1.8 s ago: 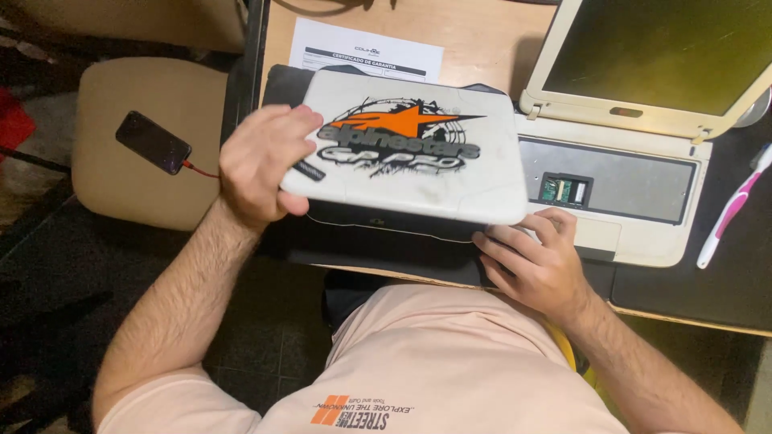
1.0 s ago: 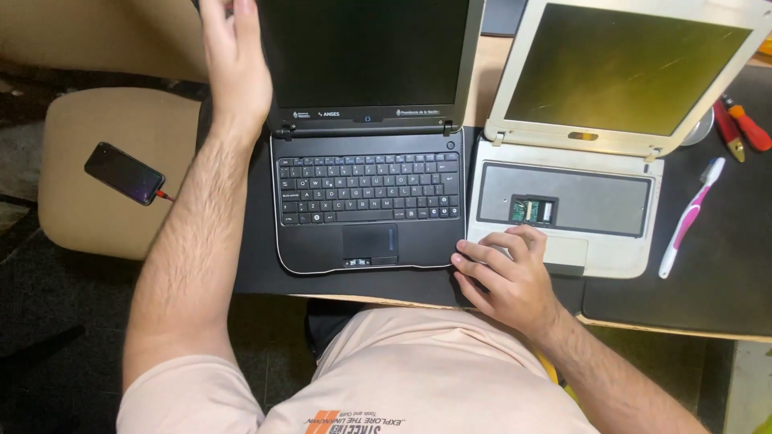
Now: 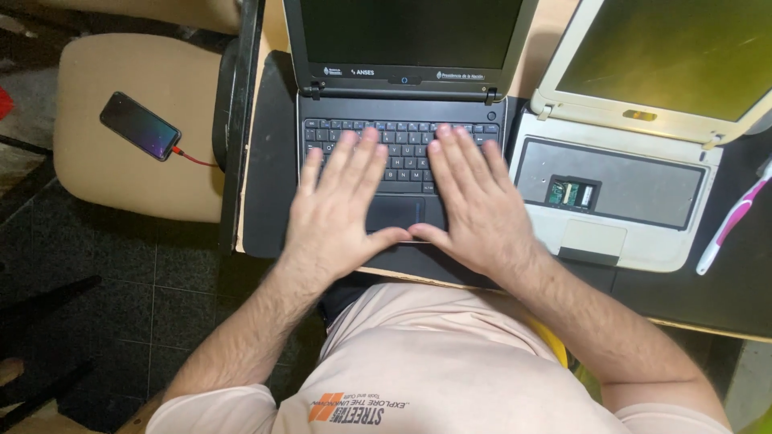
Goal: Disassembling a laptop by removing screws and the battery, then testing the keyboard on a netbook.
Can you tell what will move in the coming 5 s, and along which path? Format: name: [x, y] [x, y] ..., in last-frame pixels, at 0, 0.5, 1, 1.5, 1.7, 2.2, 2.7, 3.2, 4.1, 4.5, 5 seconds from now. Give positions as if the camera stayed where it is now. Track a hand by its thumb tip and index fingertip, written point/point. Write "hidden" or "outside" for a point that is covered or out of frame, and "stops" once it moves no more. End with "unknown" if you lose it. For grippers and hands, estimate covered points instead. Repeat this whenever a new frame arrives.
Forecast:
left hand: [414, 234]/[383, 145] [406, 215]/[359, 209] [414, 212]/[382, 163] [400, 204]/[380, 166] [403, 204]/[367, 154] [398, 204]/[364, 166] [395, 195]/[358, 166] [401, 202]/[363, 178] [403, 195]/[364, 152] [414, 200]/[381, 150] [410, 201]/[367, 148]
right hand: [405, 231]/[432, 143] [461, 203]/[460, 189] [409, 229]/[425, 168] [390, 235]/[404, 174] [392, 239]/[407, 187] [413, 234]/[426, 184] [385, 242]/[399, 163] [399, 236]/[428, 171] [395, 229]/[420, 194] [401, 229]/[422, 168] [395, 232]/[413, 190]

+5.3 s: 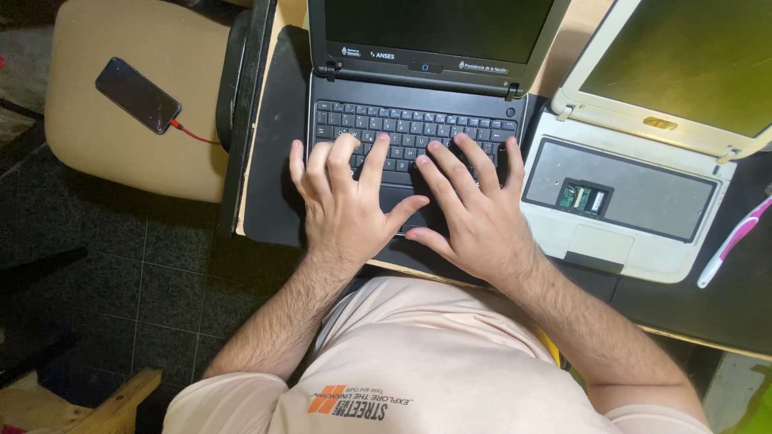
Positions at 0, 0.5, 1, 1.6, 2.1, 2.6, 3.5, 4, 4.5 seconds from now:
black netbook with white stickered lid: [419, 108] [419, 108] [419, 108] [419, 108] [419, 108] [419, 108] [419, 88] [413, 149] [407, 161]
left hand: [431, 201]/[380, 137] [392, 181]/[391, 174] [416, 195]/[390, 158] [413, 200]/[375, 154] [410, 199]/[374, 149] [348, 58]/[316, 4] outside [285, 189]/[282, 173] [324, 233]/[331, 218]
right hand: [402, 232]/[422, 159] [413, 243]/[440, 181] [402, 235]/[417, 166] [395, 236]/[415, 160] [404, 265]/[420, 176] [469, 165]/[497, 93] outside [559, 212]/[572, 203] [507, 242]/[505, 242]

